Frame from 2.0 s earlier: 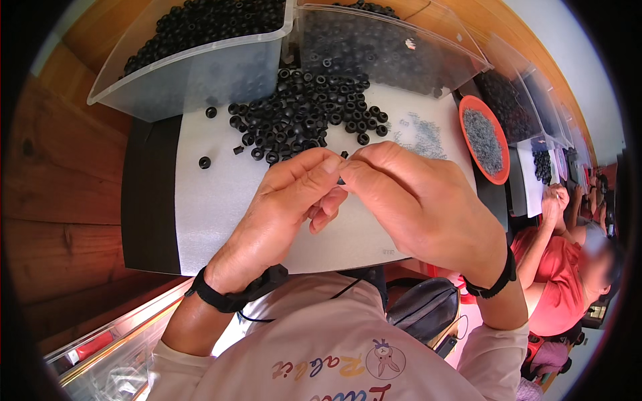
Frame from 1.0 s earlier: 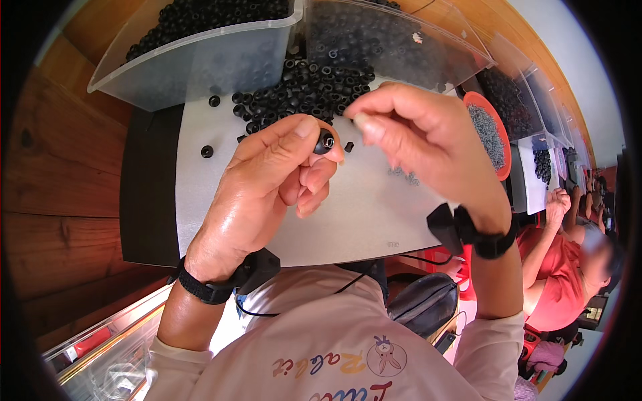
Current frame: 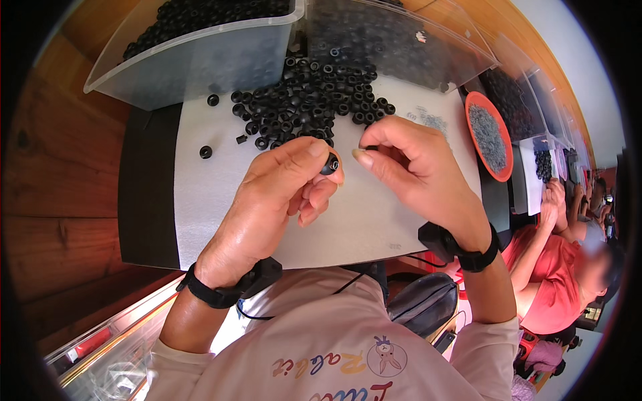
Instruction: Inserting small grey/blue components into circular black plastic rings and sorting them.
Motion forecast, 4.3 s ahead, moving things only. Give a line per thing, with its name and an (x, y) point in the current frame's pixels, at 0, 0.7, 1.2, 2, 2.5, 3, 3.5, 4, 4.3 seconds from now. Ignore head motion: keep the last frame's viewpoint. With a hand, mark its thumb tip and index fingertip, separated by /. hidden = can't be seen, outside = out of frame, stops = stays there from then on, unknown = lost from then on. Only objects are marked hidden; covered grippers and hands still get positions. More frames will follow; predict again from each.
black round plastic ring: (329, 163) (352, 172) (360, 185) (368, 198) (371, 215) (373, 231) (366, 232) (358, 234) (376, 210)
small black plastic plunger: (372, 148) (373, 191) (375, 197) (377, 208) (376, 227) (376, 239) (366, 241) (356, 242) hidden
small grey metal spring: (334, 164) (357, 173) (366, 189) hidden hidden hidden hidden hidden hidden
left hand: (318, 139)/(336, 177) (345, 146)/(353, 185) (356, 162)/(359, 198) (364, 175)/(366, 212) (378, 193)/(372, 226) (378, 206)/(380, 232) (372, 207)/(364, 255) (360, 200)/(362, 248) (355, 191)/(368, 242)
right hand: (369, 158)/(369, 152) (380, 202)/(371, 179) (370, 208)/(379, 181) (365, 221)/(377, 193) (362, 246)/(373, 175) (362, 263)/(357, 194) (360, 263)/(352, 227) (345, 267)/(336, 206) (368, 232)/(382, 190)

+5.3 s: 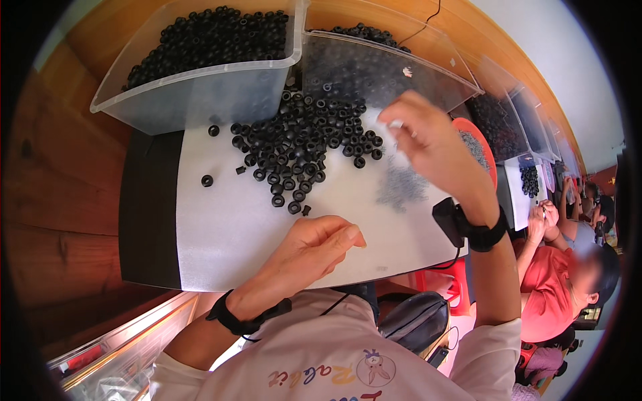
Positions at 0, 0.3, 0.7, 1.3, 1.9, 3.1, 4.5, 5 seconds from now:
black round plastic ring: (348, 150) (348, 151) (343, 189) (388, 155) (365, 125) (367, 155) (363, 161) (359, 158)
small grey metal spring: hidden hidden hidden hidden hidden hidden (365, 149) (356, 132)
left hand: (355, 227)/(363, 249) (349, 221)/(359, 242) (324, 190)/(338, 211) (371, 124)/(382, 155) (359, 96)/(349, 135) (364, 130)/(356, 166) (349, 128)/(356, 171) (350, 125)/(351, 165)
right hand: (400, 127)/(388, 119) (373, 173)/(366, 163) (347, 198)/(350, 186) (390, 172)/(370, 132) (403, 156)/(399, 152) (404, 158)/(398, 153) (371, 140)/(370, 147) (376, 171)/(365, 140)

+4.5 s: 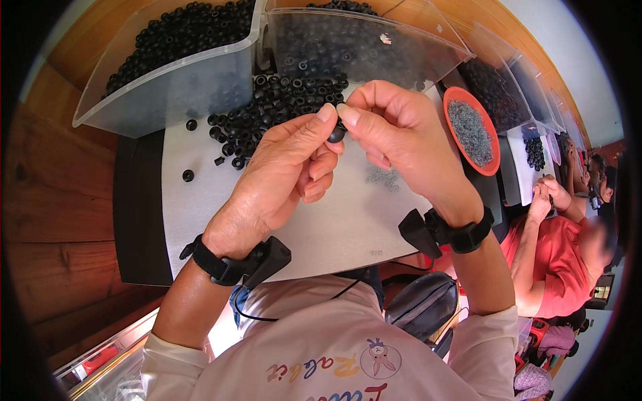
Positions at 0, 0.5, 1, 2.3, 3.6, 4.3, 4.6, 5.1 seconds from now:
black round plastic ring: (336, 133) (329, 130) (297, 85) (296, 127) (343, 167) (360, 182) (362, 190) (360, 194)
small grey metal spring: (340, 121) (324, 102) (303, 78) hidden (351, 169) hidden hidden hidden
small black plastic plunger: hidden hidden hidden hidden (362, 171) (371, 190) (369, 201) (367, 207)
left hand: (319, 100)/(333, 147) (317, 96)/(326, 140) (272, 59)/(306, 99) (280, 103)/(299, 142) (338, 139)/(344, 174) (353, 154)/(358, 193) (357, 160)/(358, 203) (363, 160)/(349, 209)
right hand: (344, 110)/(346, 119) (353, 144)/(337, 110) (339, 94)/(331, 88) (335, 151)/(328, 142) (365, 183)/(367, 167) (366, 204)/(371, 182) (363, 218)/(375, 195) (368, 222)/(375, 206)

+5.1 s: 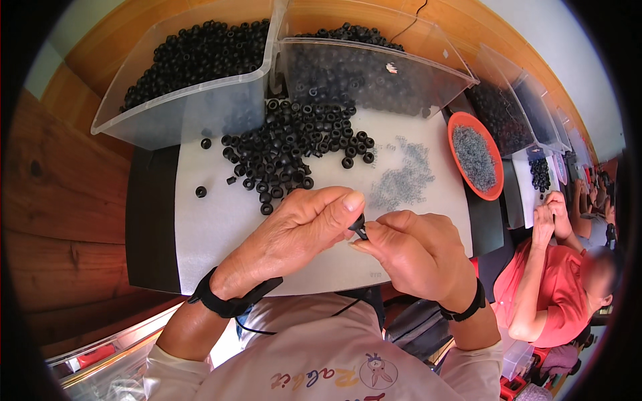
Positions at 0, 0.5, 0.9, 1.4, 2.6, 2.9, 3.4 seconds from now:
black round plastic ring: (357, 223) (362, 240) (361, 253) (354, 257) (353, 245) (430, 59) hidden
small black plastic plunger: (363, 234) (368, 249) (364, 259) hidden hidden hidden hidden
left hand: (359, 193)/(347, 235) (370, 204)/(371, 242) (365, 218)/(369, 259) (354, 221)/(356, 270) (348, 198)/(352, 257) (319, 176)/(341, 240) (253, 148)/(280, 192)
right hand: (364, 248)/(370, 234) (365, 258)/(368, 217) (356, 270)/(358, 236) (350, 270)/(351, 243) (342, 262)/(344, 229) (423, 79)/(429, 62) (359, 145)/(351, 137)

